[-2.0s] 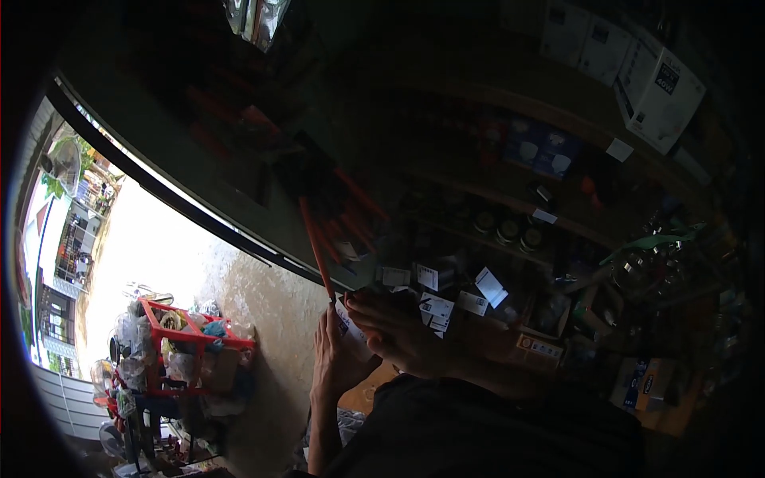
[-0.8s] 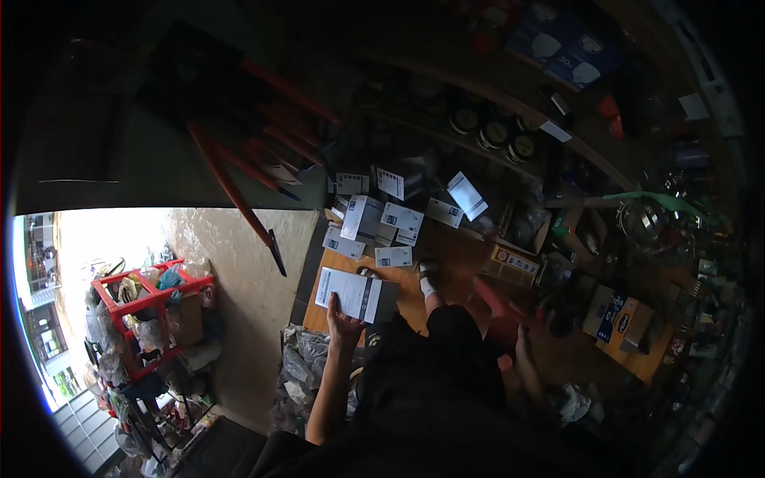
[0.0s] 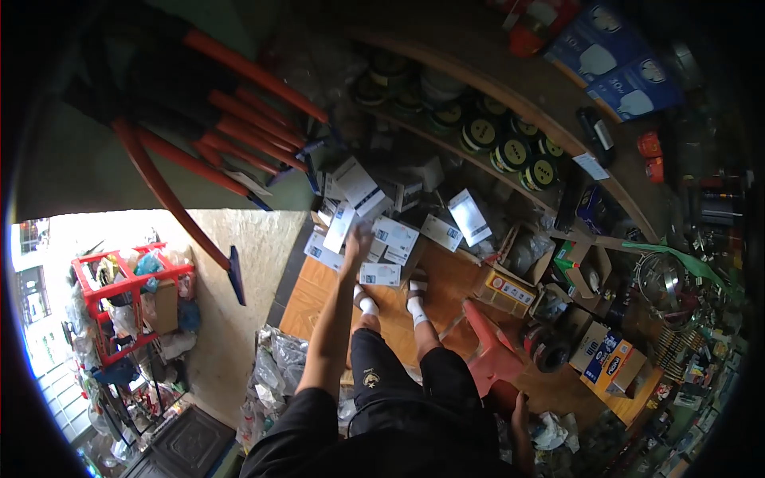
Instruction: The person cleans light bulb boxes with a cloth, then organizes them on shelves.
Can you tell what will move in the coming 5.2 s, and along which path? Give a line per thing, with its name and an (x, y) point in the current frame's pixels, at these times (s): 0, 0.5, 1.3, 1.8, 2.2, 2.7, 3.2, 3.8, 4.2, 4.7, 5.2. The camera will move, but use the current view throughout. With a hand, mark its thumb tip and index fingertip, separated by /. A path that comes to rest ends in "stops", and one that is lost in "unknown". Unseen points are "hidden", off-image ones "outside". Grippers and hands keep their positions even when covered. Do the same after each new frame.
red cleaning cloth: (502, 398) (473, 366) (404, 424) (441, 392) (548, 312) (568, 286) (545, 280) (556, 310) (704, 328) outside (264, 457)
white ELink 30W light bulb box: hidden hidden hidden hidden hidden hidden hidden hidden (352, 245) (330, 389) (303, 419)
left hand: (369, 231)/(364, 224) (400, 372)/(376, 326) (361, 395)/(380, 365) (415, 352)/(412, 326) unknown
right hand: (524, 389)/(514, 390) (474, 383)/(483, 353) (429, 450)/(413, 406) (479, 383)/(458, 357) (575, 304)/(563, 292) (591, 285)/(577, 266) (565, 271)/(549, 264) (581, 299)/(567, 290) (697, 384)/(698, 284) outside outside/(257, 454)

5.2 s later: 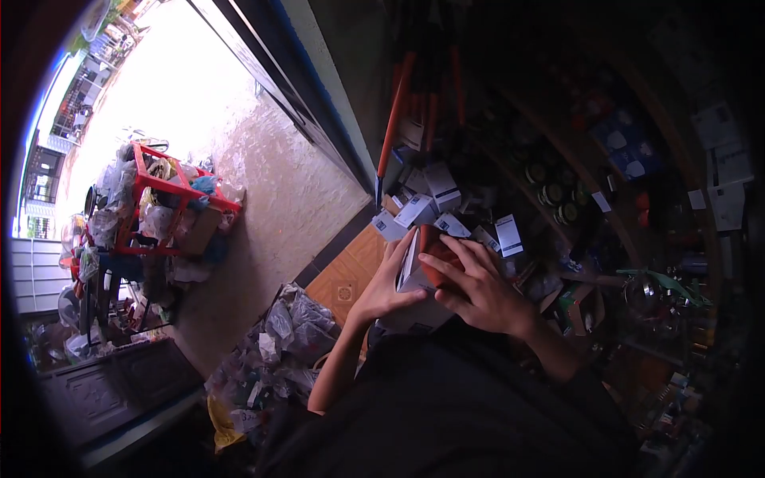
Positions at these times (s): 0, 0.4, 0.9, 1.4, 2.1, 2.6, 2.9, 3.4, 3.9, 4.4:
red cleaning cloth: (438, 257) (444, 286) (459, 239) (484, 273) (464, 236) (516, 281) (493, 230) (484, 288) (521, 214) (507, 244)
white ELink 30W light bulb box: (416, 284) (422, 301) (437, 277) (432, 277) (438, 285) (405, 277) (435, 295) (428, 263) (444, 299) (443, 261)
left hand: (426, 298)/(413, 232) (440, 300)/(446, 235) (446, 300)/(428, 233) (437, 289)/(416, 230) (464, 307)/(461, 249) (363, 233)/(395, 213) (409, 228)/(445, 216) (398, 223)/(435, 218) (412, 236)/(443, 220) (422, 221)/(462, 216)
right hand: (436, 297)/(426, 259) (453, 332)/(427, 317) (465, 263)/(458, 229) (488, 298)/(482, 260) (458, 269)/(451, 241) (542, 271)/(519, 256) (491, 274)/(483, 230) (473, 321)/(470, 280) (509, 255)/(522, 210) (487, 288)/(496, 240)

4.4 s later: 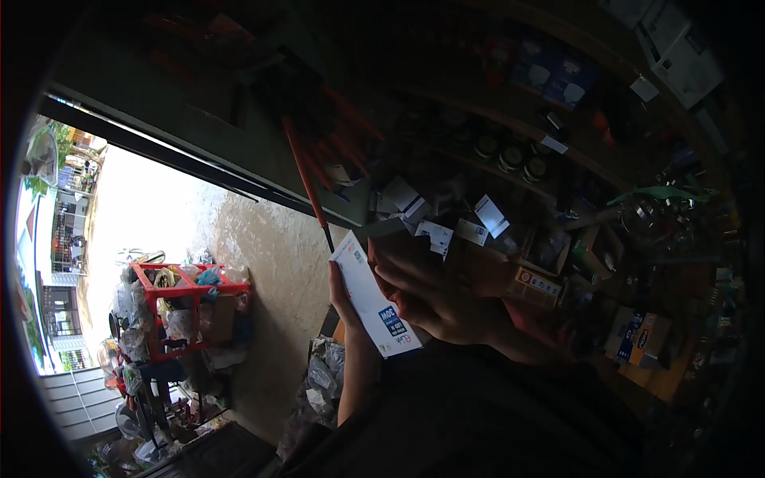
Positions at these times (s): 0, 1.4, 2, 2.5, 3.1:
red cleaning cloth: (400, 263) (437, 292) (459, 288) (481, 279) (489, 313)
white ELink 30W light bulb box: (382, 288) (391, 273) (400, 282) (409, 279) (417, 286)
left hand: (335, 267)/(373, 246) (334, 258)/(372, 239) (338, 285)/(361, 262) (339, 295)/(362, 253) (361, 279)/(391, 249)
right hand: (398, 309)/(382, 266) (442, 331)/(430, 312) (460, 313)/(447, 295) (469, 294)/(456, 274) (479, 341)/(466, 327)

